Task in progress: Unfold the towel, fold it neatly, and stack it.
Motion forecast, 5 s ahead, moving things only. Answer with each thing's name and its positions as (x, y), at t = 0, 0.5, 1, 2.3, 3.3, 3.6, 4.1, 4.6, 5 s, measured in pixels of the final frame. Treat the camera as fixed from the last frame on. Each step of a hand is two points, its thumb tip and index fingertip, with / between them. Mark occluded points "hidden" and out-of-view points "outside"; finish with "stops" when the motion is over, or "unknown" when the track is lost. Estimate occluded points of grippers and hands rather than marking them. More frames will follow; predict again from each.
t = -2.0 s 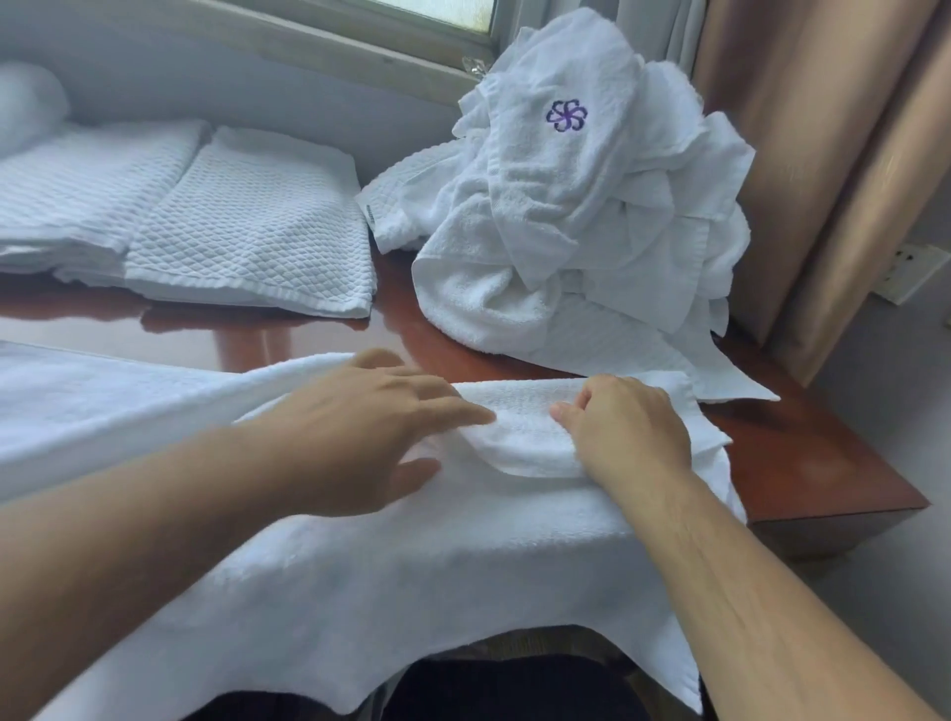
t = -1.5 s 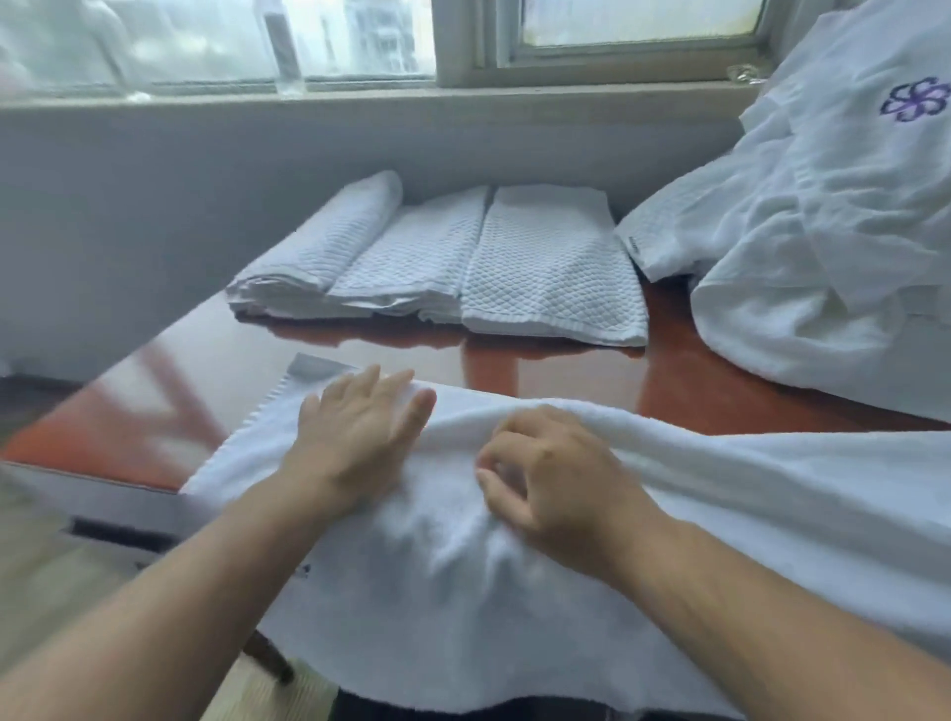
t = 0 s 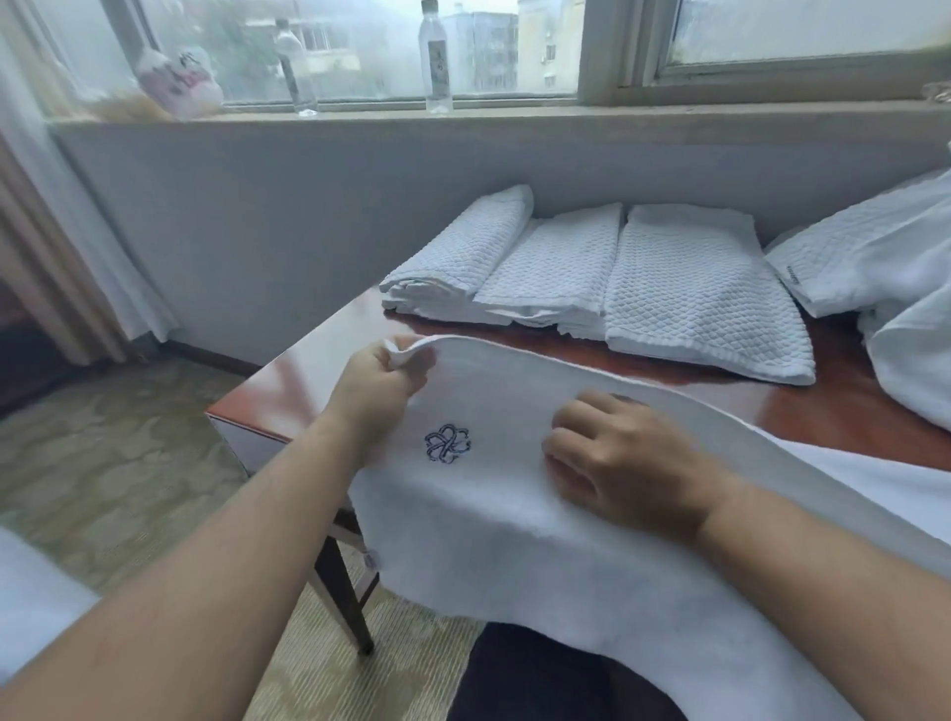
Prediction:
white towel with blue flower logo: (669, 572) (656, 569) (699, 550) (660, 565) (781, 587) (674, 507) (685, 502) (690, 495) (677, 502)
left hand: (438, 354)/(436, 354) (408, 371)/(423, 350) (438, 404)/(459, 388) (628, 522)/(613, 442) (804, 509)/(824, 450) (950, 536)/outside outside outside outside
right hand: (553, 443)/(567, 445) (590, 442)/(596, 453) (581, 465)/(588, 463) (692, 519)/(691, 467) outside outside outside outside outside

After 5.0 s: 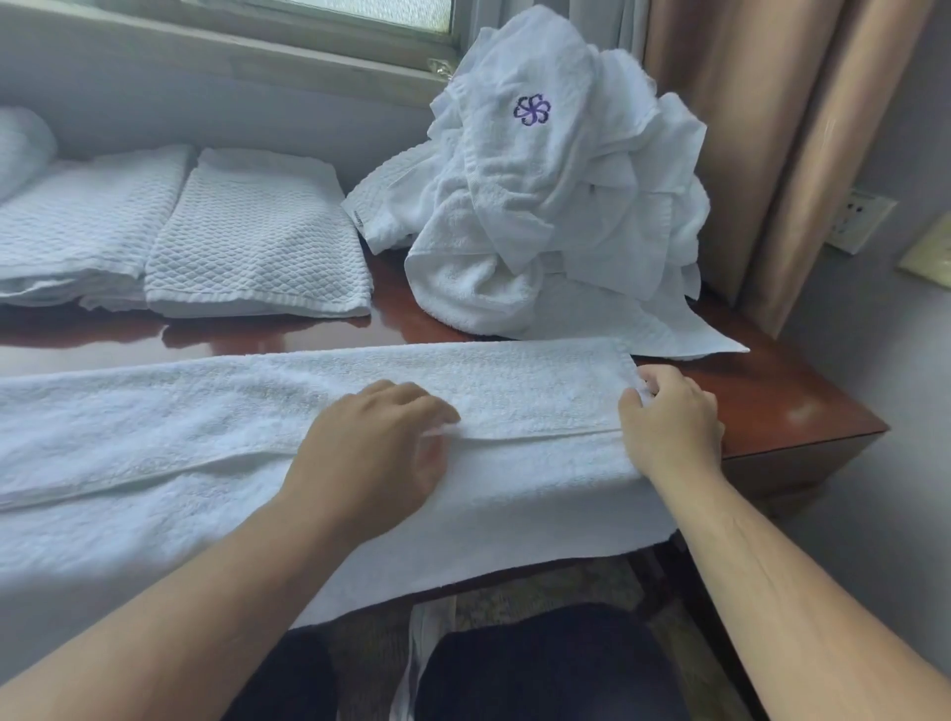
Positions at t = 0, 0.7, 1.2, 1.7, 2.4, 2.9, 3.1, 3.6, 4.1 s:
white towel with blue flower logo: (245, 461) (243, 462) (232, 466) (233, 486) (240, 492) (246, 477) (245, 463) (402, 418) (326, 467)
left hand: (435, 444)/(453, 415) (443, 453)/(481, 430) (468, 447)/(472, 444) (475, 483)/(469, 441) (509, 465)/(508, 465) (477, 421)/(469, 439) (474, 392)/(471, 397) (491, 322)/(490, 331) (419, 384)/(402, 344)
right hand: (637, 389)/(640, 371) (649, 385)/(650, 346) (668, 387)/(672, 371) (673, 485)/(663, 495) (682, 420)/(677, 406) (634, 443)/(634, 370) (626, 403)/(645, 381) (632, 312)/(636, 343) (599, 358)/(624, 340)

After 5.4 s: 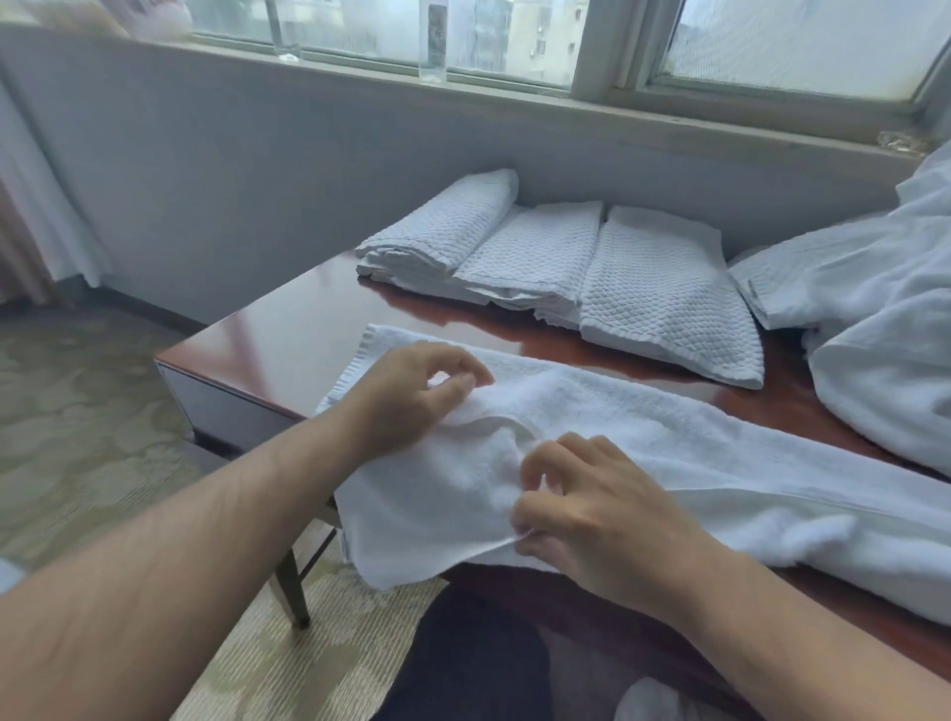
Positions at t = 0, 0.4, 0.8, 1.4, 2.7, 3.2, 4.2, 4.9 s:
white towel with blue flower logo: (654, 453) (580, 449) (596, 455) (574, 441) (650, 449) (646, 458) (719, 487) (683, 490)
left hand: (471, 376)/(492, 384) (411, 314)/(447, 383) (391, 453)/(430, 368) (369, 328)/(349, 355) (587, 452)/(585, 432) (613, 460)/(617, 391) (736, 448)/(725, 405) (731, 428)/(722, 419)
right hand: (518, 552)/(529, 530) (553, 357)/(569, 367) (563, 378)/(580, 391) (562, 393)/(610, 414) (714, 413)/(762, 445) (699, 419)/(720, 446) (825, 447)/(842, 476) (945, 483)/(949, 506)

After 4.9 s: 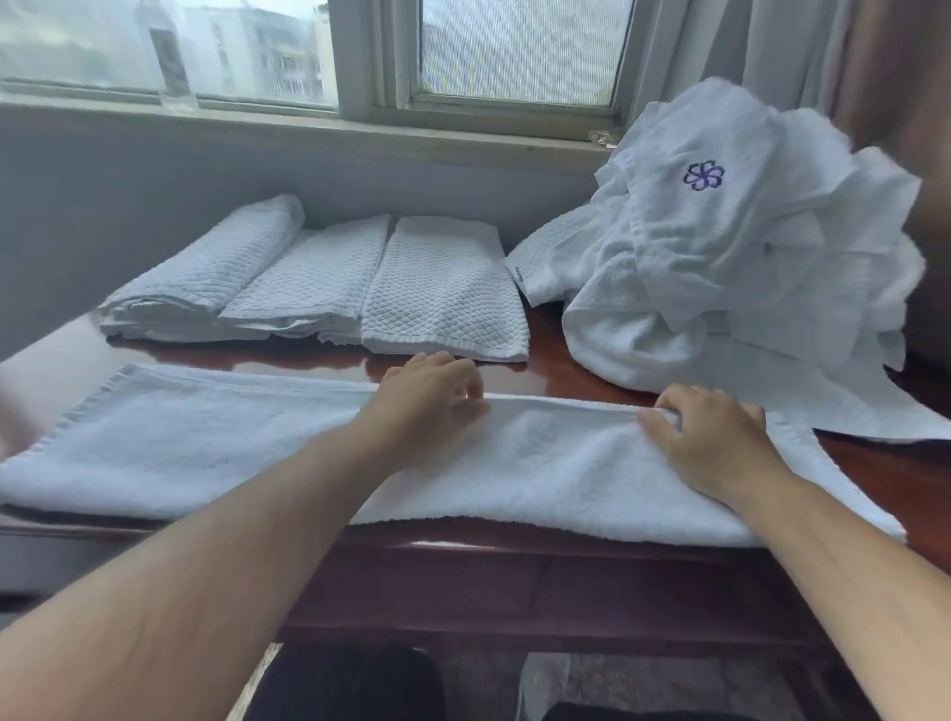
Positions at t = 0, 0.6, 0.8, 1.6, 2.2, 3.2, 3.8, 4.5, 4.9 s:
white towel with blue flower logo: (468, 468) (482, 467) (516, 469) (495, 459) (492, 461) (473, 454) (396, 445) (374, 449) (387, 442)
left hand: (488, 402)/(478, 397) (533, 455)/(538, 421) (526, 517)/(507, 466) (471, 478)/(470, 463) (467, 442)/(444, 461) (463, 384)/(459, 372) (560, 457)/(551, 402) (564, 535)/(553, 418) (562, 490)/(550, 414)
right hand: (647, 401)/(656, 418) (668, 397)/(682, 413) (657, 398)/(672, 401) (537, 478)/(538, 474) (533, 475)/(545, 494) (573, 409)/(617, 409) (755, 398)/(759, 394) (713, 502)/(670, 537) (823, 464)/(825, 467)

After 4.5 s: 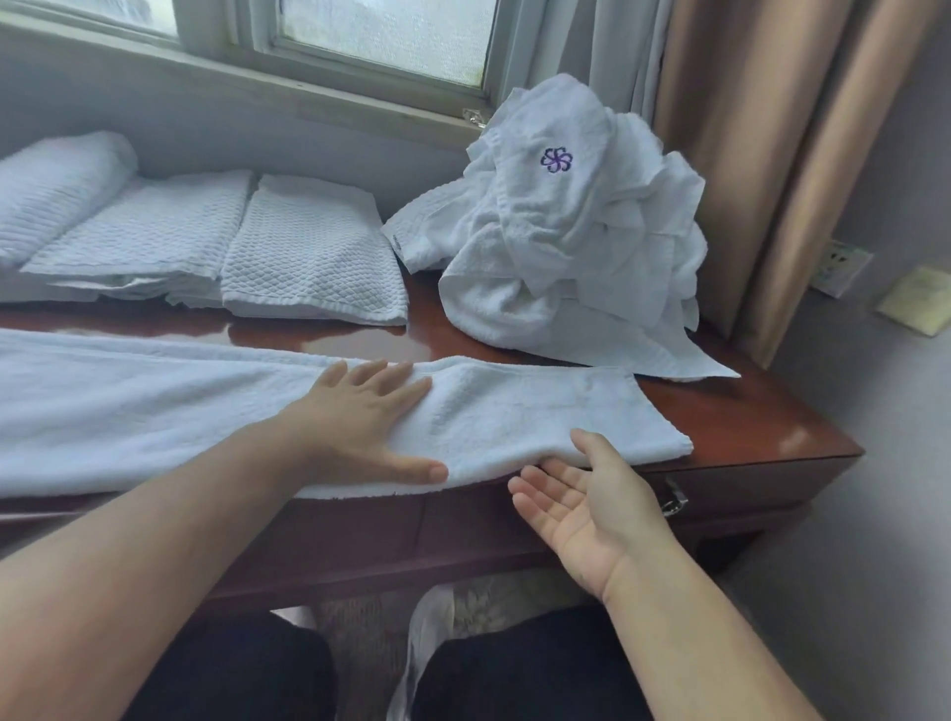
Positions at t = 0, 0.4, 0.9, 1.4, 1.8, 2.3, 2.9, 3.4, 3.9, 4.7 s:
white towel with blue flower logo: (245, 409) (262, 404) (238, 398) (306, 347) (83, 376) (54, 415) (52, 418) (92, 429) (41, 426) (28, 347)
left hand: (441, 469)/(431, 373) (439, 431)/(428, 369) (373, 335)/(385, 365) (96, 301)/(117, 309) outside outside (35, 378)/(56, 333) (44, 394)/(74, 343) (10, 378)/(161, 413) outside/(27, 296)
right hand: (560, 429)/(529, 463) (638, 395)/(640, 399) (561, 299)/(568, 321) (143, 403)/(135, 345) outside outside (130, 398)/(114, 397) (270, 390)/(260, 404) (226, 233)/(183, 235) (230, 222)/(230, 282)

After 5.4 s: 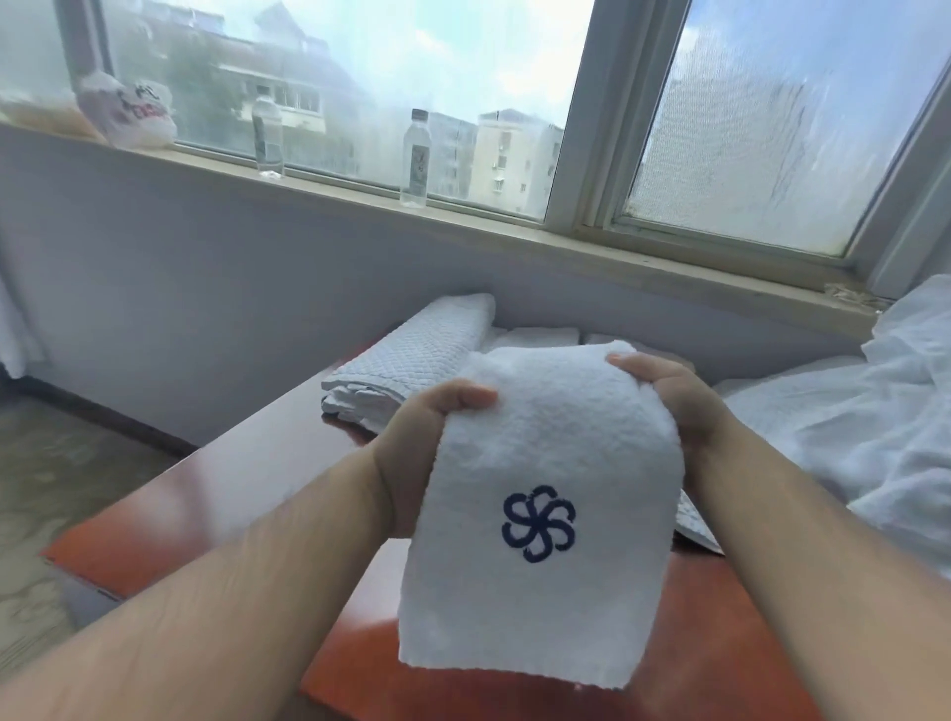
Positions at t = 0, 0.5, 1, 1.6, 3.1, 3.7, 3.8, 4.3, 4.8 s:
white towel with blue flower logo: (542, 498) (527, 354) (529, 370) (532, 374) (758, 408) stops
white towel with purple flower logo: (918, 364) (918, 364) (918, 364) (918, 364) (918, 364) outside outside outside (876, 448)
left hand: (503, 406)/(547, 432) (487, 359)/(503, 376) (493, 357)/(494, 368) (507, 354)/(480, 328) (858, 526)/(861, 493) (859, 535)/(880, 523) (865, 538)/(884, 520) (873, 493)/(864, 473) (885, 538)/(838, 455)
right hand: (605, 363)/(567, 377) (585, 299)/(582, 285) (569, 333)/(575, 310) (555, 321)/(556, 309) outside outside outside outside outside

